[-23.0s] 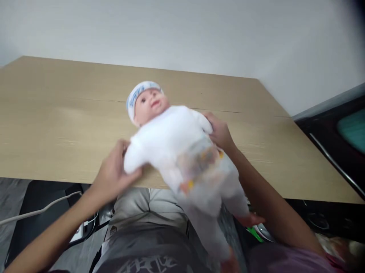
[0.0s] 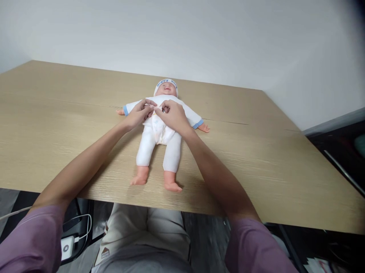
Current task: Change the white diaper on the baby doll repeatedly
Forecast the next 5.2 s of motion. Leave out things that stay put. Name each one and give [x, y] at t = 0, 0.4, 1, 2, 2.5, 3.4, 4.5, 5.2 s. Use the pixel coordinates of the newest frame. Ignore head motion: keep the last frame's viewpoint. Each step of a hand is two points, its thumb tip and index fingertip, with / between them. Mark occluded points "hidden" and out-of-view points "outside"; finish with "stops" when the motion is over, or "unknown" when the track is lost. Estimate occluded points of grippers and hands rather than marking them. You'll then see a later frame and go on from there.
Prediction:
left hand: [155, 108]/[154, 107] [155, 106]/[148, 111] [162, 139]/[157, 140] [158, 141]/[151, 142] [159, 142]/[151, 141] [159, 141]/[148, 134] [160, 136]/[157, 136] [161, 138]/[159, 139]
right hand: [156, 109]/[163, 113] [158, 110]/[164, 112] [162, 152]/[164, 151] [165, 148]/[163, 146] [168, 147]/[167, 144] [170, 141]/[174, 141] [166, 142]/[170, 146] [166, 140]/[164, 140]

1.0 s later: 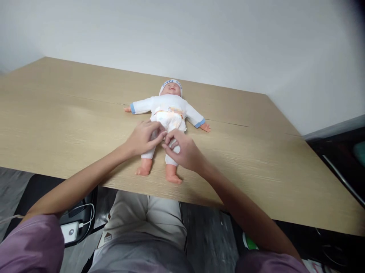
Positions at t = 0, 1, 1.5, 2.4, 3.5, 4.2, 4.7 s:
left hand: [166, 133]/[161, 135] [161, 136]/[155, 137] [162, 137]/[155, 136] [162, 136]/[152, 130] [163, 131]/[161, 132] [165, 133]/[162, 134] [163, 130]/[159, 132]
right hand: [165, 145]/[167, 145] [167, 143]/[166, 142] [170, 142]/[170, 140] [173, 137]/[177, 138] [169, 137]/[173, 142] [169, 135]/[167, 136] [171, 145]/[173, 138]

